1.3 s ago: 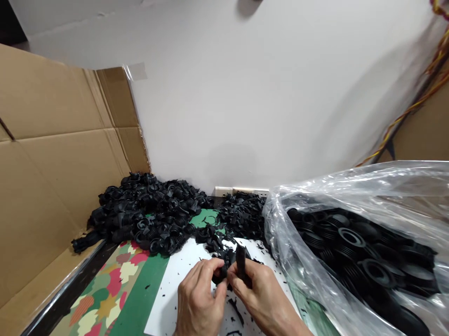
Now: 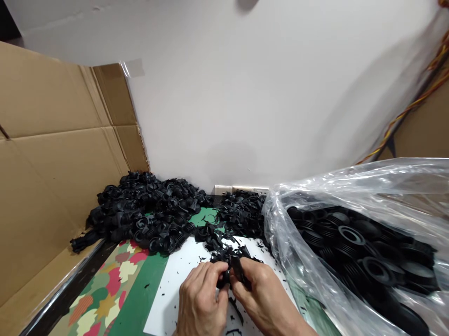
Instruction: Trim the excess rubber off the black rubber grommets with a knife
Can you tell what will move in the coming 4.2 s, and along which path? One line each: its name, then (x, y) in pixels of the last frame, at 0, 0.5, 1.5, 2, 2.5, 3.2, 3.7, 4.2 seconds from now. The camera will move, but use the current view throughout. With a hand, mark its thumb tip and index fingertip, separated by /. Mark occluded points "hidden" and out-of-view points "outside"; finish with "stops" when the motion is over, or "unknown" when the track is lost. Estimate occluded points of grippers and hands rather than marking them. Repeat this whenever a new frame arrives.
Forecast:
black-handled trimming knife: (239, 271) (247, 259) (262, 251) (238, 241) (257, 237) (286, 230) (257, 249) (225, 241)
black ribbed rubber grommet: (223, 277) (228, 272) (220, 267) (196, 239) hidden hidden hidden hidden
left hand: (214, 282)/(229, 272) (224, 284)/(224, 264) (219, 279)/(216, 258) (209, 243)/(193, 229) (292, 197)/(272, 175) (240, 277)/(256, 276) (211, 230)/(221, 229) (199, 221)/(198, 218)
right hand: (236, 276)/(236, 289) (241, 267)/(241, 275) (245, 242)/(239, 251) (235, 245)/(231, 250) unknown

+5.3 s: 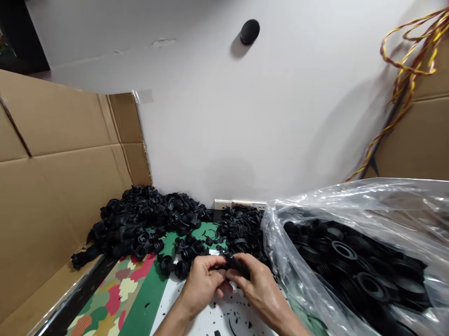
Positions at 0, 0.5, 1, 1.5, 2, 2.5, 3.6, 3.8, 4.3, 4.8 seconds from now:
black-handled trimming knife: (237, 265) (267, 247) (254, 258) (248, 264) (285, 254) (273, 263) (266, 257) (274, 254) (270, 263) (265, 276)
black ribbed rubber grommet: (222, 268) (225, 266) (234, 269) (230, 266) (225, 265) (224, 264) (214, 257) (216, 258) (222, 260) (223, 262)
left hand: (228, 269)/(232, 266) (208, 270)/(222, 256) (238, 269)/(236, 262) (233, 265)/(227, 272) (229, 259)/(221, 269) (228, 257)/(224, 267) (219, 251)/(215, 263) (219, 252)/(215, 264) (226, 259)/(220, 266) (227, 261)/(222, 269)
right hand: (231, 268)/(228, 265) (253, 244)/(261, 264) (234, 262)/(237, 261) (236, 268)/(232, 266) (272, 244)/(254, 243) (248, 261)/(243, 260) (245, 253)/(246, 261) (254, 249)/(253, 259) (244, 261)/(242, 260) (239, 269)/(237, 270)

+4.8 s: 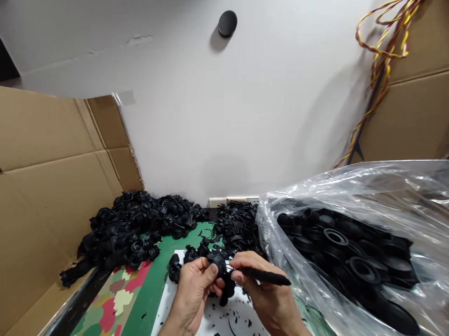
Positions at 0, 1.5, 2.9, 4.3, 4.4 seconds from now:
black-handled trimming knife: (260, 274) (258, 272) (240, 272) stops
black ribbed rubber grommet: (218, 265) (221, 270) (223, 272) (225, 280) (225, 280)
left hand: (221, 264)/(218, 272) (222, 263)/(219, 277) (226, 266)/(224, 279) (225, 284)/(227, 288) (226, 282)/(228, 289)
right hand: (234, 270)/(232, 271) (235, 271)/(232, 273) (234, 269)/(230, 287) (237, 267)/(237, 280) (237, 270)/(237, 280)

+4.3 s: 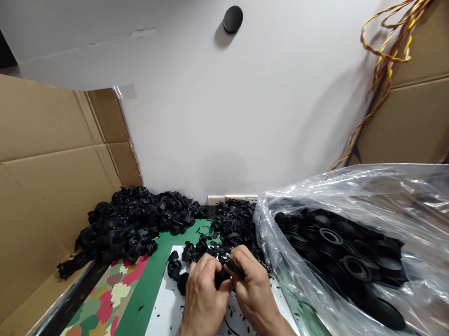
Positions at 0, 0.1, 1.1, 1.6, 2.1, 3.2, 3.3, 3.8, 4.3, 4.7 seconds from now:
black-handled trimming knife: (234, 268) (234, 268) (245, 253) (230, 253) (213, 253) (242, 312) (240, 301) outside outside (222, 262)
black ribbed rubber grommet: (222, 275) (222, 275) (217, 264) (209, 254) (203, 264) (204, 260) (203, 262) (203, 260) (199, 258) (206, 260)
left hand: (221, 279)/(223, 283) (222, 277)/(224, 284) (226, 271)/(222, 277) (213, 248)/(207, 250) (209, 251)/(205, 255) (201, 250)/(195, 252) (201, 250)/(194, 252) (201, 251)/(196, 252) (196, 251)/(192, 248) (211, 256)/(207, 249)
right hand: (233, 263)/(233, 275) (234, 265)/(233, 275) (241, 252)/(239, 254) unknown

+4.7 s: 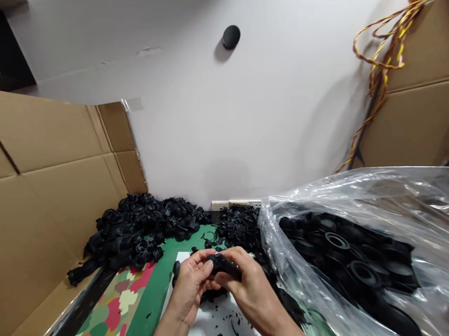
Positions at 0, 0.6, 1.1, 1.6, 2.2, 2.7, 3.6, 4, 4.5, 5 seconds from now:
black-handled trimming knife: (228, 267) (236, 262) (227, 251) (231, 237) (249, 263) (252, 278) (258, 268) (255, 276) (251, 279) (273, 255)
black ribbed rubber grommet: (213, 265) (217, 266) (215, 271) (215, 272) (221, 272) (227, 278) (232, 276) (222, 273) (229, 274) (225, 270)
left hand: (217, 261)/(213, 254) (221, 258)/(219, 256) (221, 261)/(215, 265) (220, 261)/(218, 262) (229, 280)/(221, 261) (236, 287)/(229, 267) (232, 275)/(229, 272) (220, 262)/(219, 265) (237, 280)/(223, 268) (229, 269)/(219, 261)
right hand: (226, 274)/(215, 264) (225, 264)/(223, 270) (219, 258)/(221, 266) (223, 238)/(220, 241) (229, 264)/(236, 285) (232, 279)/(236, 294) (240, 265)/(242, 290) (234, 273)/(232, 276) (233, 272)/(238, 290) (272, 247)/(251, 250)

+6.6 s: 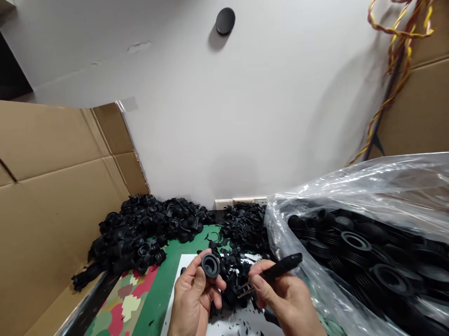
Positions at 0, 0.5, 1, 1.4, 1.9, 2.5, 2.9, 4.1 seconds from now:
black-handled trimming knife: (272, 272) (274, 267) (277, 270) (273, 270) (264, 279) (263, 278) (265, 276) (278, 267)
black ribbed rubber grommet: (210, 266) (218, 271) (221, 274) (223, 276) (233, 283) (234, 287) (237, 290) (222, 295)
left hand: (207, 262)/(212, 253) (215, 268)/(218, 255) (217, 272)/(221, 258) (219, 274)/(224, 259) (238, 292)/(229, 269) (239, 292)/(232, 274) (244, 302)/(240, 275) (225, 289)/(231, 292)
right hand: (251, 274)/(251, 278) (259, 272)/(253, 285) (254, 273)/(253, 289) (256, 270)/(255, 293) (242, 278)/(242, 286) (240, 280)/(244, 295) (243, 281)/(251, 306) (257, 269)/(251, 267)

